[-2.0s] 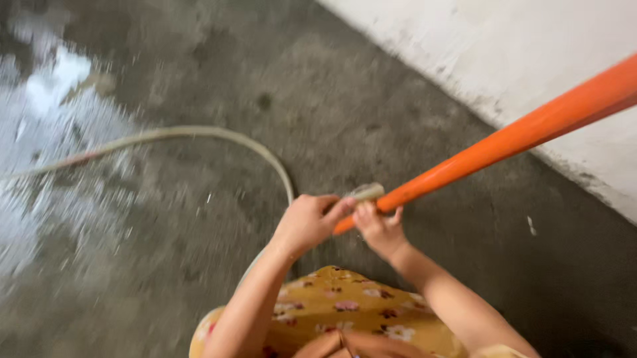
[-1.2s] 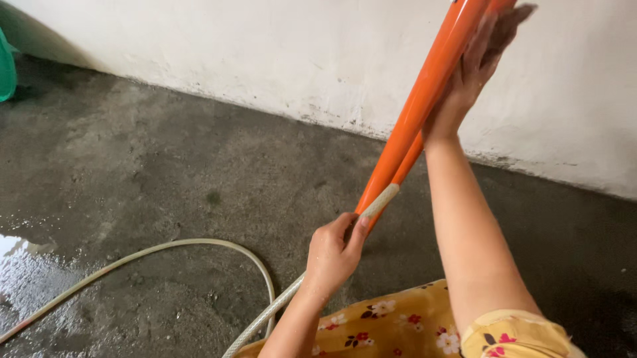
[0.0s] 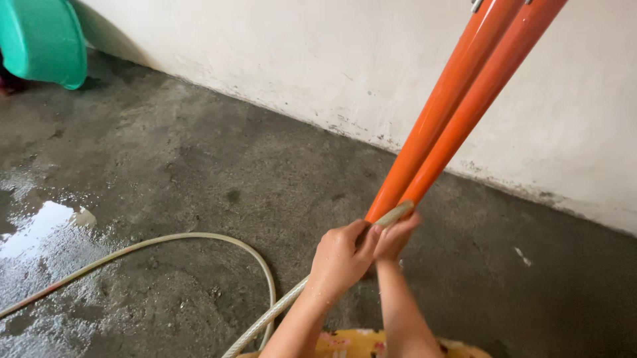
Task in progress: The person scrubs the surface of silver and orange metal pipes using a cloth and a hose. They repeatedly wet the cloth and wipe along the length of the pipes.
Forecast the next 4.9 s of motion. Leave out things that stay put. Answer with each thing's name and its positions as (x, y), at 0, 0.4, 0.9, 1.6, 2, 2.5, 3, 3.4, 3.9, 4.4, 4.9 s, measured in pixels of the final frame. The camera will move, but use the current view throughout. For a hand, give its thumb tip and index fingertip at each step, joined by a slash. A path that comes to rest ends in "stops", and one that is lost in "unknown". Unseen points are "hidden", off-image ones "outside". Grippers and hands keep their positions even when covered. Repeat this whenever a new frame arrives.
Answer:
pale garden hose: (234, 241) (209, 246) (215, 261) (215, 259) (216, 255) (213, 253) (202, 258) (226, 242) (217, 258) (217, 267) (223, 247)
brown-orange cloth: hidden (405, 230) (406, 168) (427, 144) (448, 120) (351, 274) (472, 64) (376, 231) (391, 217) (390, 199) (465, 80)
left hand: (378, 229)/(370, 234) (375, 219)/(369, 217) (357, 209)/(353, 209) (359, 210)/(355, 210) (352, 212)/(349, 212) (345, 212)/(342, 212) (347, 210)/(346, 213) (344, 228)/(338, 229) (350, 217)/(344, 219) (364, 205)/(360, 204) (360, 212)/(354, 214)
right hand: (388, 213)/(408, 208) (392, 229)/(412, 224) (388, 173)/(425, 159) (411, 139)/(447, 126) (421, 118)/(461, 111) (340, 269)/(363, 257) (446, 71)/(505, 51) (360, 231)/(389, 222) (378, 224)/(402, 208) (370, 194)/(391, 189) (445, 82)/(480, 70)

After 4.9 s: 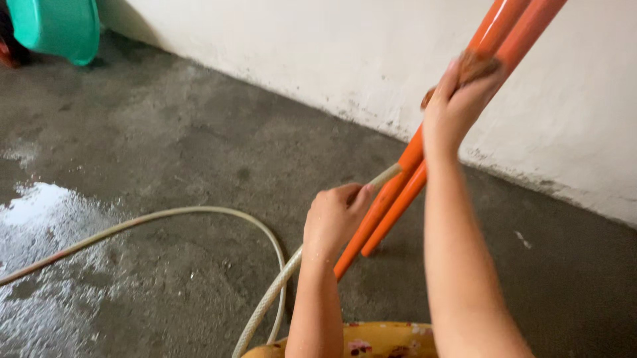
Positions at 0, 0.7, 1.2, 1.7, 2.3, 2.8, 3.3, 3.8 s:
pale garden hose: (244, 216) (243, 209) (245, 205) (265, 212) (275, 219) (288, 206) (270, 216) (253, 225)
brown-orange cloth: (472, 71) (376, 240) (466, 104) (390, 236) (493, 113) (470, 125) (410, 235) (480, 57)
left hand: (369, 189)/(364, 192) (356, 192)/(352, 198) (377, 185)/(375, 188) (398, 179)/(398, 182) (416, 177)/(412, 182) (405, 179)/(401, 183) (397, 189)/(390, 192) (381, 176)/(377, 178)
right hand: (452, 73)/(486, 62) (361, 234)/(385, 231) (445, 100)/(489, 89) (379, 231)/(403, 222) (499, 98)/(498, 100) (490, 119)/(476, 130) (409, 224)/(413, 225) (462, 59)/(509, 24)

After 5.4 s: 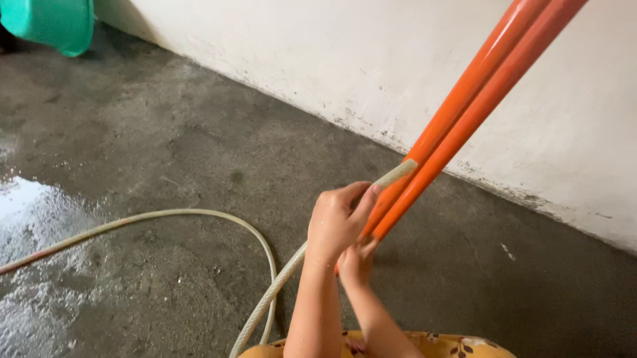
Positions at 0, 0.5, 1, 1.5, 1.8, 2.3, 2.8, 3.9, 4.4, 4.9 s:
pale garden hose: (234, 219) (232, 238) (240, 237) (243, 234) (245, 232) (245, 235) (247, 236) (247, 238) (245, 234) (237, 215)
brown-orange cloth: hidden (412, 209) outside (409, 186) (386, 237) (413, 222) (408, 228) (412, 223) (493, 111) (374, 225)
left hand: (375, 187)/(371, 186) (389, 205)/(383, 206) (378, 195)/(374, 197) (373, 194)/(369, 197) (377, 199)/(372, 200) (391, 207)/(383, 211) (399, 217)/(391, 222) (402, 221)/(393, 228) (368, 202)/(364, 203) (365, 200)/(362, 202)
right hand: (343, 237)/(365, 224) (444, 204)/(432, 195) outside (390, 188)/(395, 170) (382, 237)/(405, 221) (432, 212)/(413, 205) (421, 210)/(417, 206) (434, 215)/(421, 208) (485, 123)/(513, 95) (361, 232)/(360, 218)

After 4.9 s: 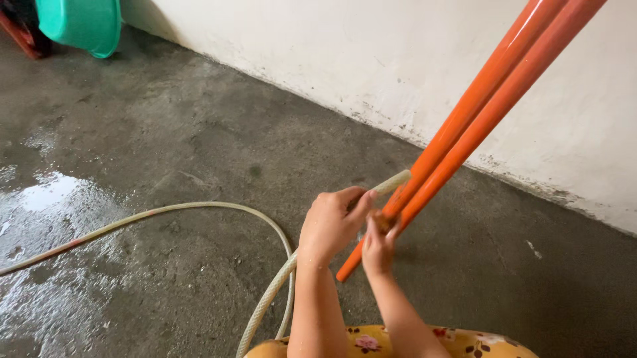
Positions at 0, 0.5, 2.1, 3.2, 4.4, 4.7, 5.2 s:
pale garden hose: (247, 209) (249, 226) (260, 211) (246, 229) (245, 222) (242, 218) (249, 222)
brown-orange cloth: (382, 221) (451, 99) hidden (483, 99) (424, 209) (418, 227) (418, 220)
left hand: (371, 194)/(368, 196) (376, 203)/(371, 207) (395, 196)/(390, 196) (387, 208)/(382, 209) (392, 207)/(385, 214) (404, 213)/(396, 220) (398, 208)/(390, 215)
right hand: (369, 227)/(368, 214) (438, 110)/(443, 99) (403, 185)/(423, 171) (462, 102)/(472, 90) (436, 210)/(433, 201) stops

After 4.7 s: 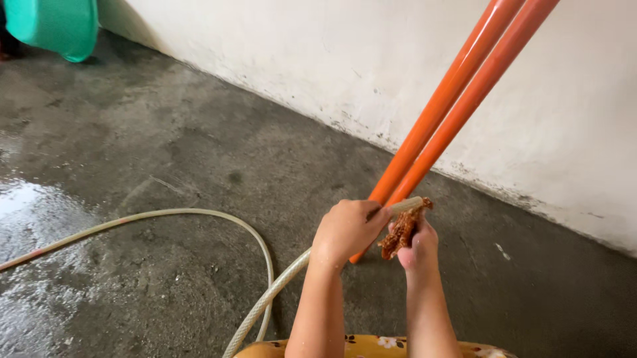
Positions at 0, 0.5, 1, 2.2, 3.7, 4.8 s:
pale garden hose: (231, 218) (238, 222) (243, 221) (234, 215) (249, 217) (255, 214)
brown-orange cloth: (402, 229) (402, 221) (485, 45) (474, 19) (419, 179) (377, 246)
left hand: (387, 211)/(380, 218) (381, 207)/(374, 214) (361, 193)/(358, 196) (355, 192)/(352, 196) (381, 198)/(374, 203) (373, 191)/(368, 197)
right hand: (422, 209)/(408, 205) (422, 214)/(411, 201) (466, 54)/(506, 39) (462, 47)/(470, 21) (440, 163)/(424, 160) (379, 236)/(377, 239)

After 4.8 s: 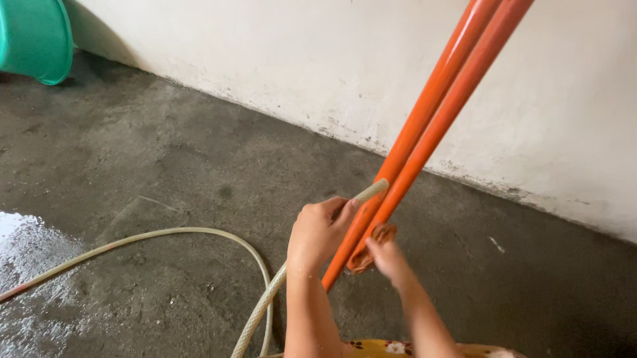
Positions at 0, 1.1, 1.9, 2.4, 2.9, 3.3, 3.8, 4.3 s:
pale garden hose: (231, 237) (222, 246) (222, 222) (218, 237) (211, 234) (130, 231) hidden hidden
brown-orange cloth: (370, 249) (384, 169) (352, 255) (388, 159) (371, 253) (360, 313) outside outside
left hand: (353, 203)/(349, 209) (352, 207)/(348, 211) (352, 203)/(351, 207) (351, 206)/(350, 212) (339, 200)/(336, 202) (325, 254)/(320, 234) unknown
right hand: (371, 239)/(370, 241) (385, 149)/(401, 134) (341, 247)/(356, 244) (392, 127)/(415, 122) (364, 241)/(354, 233) (362, 293)/(368, 298) (367, 340)/(353, 325) outside

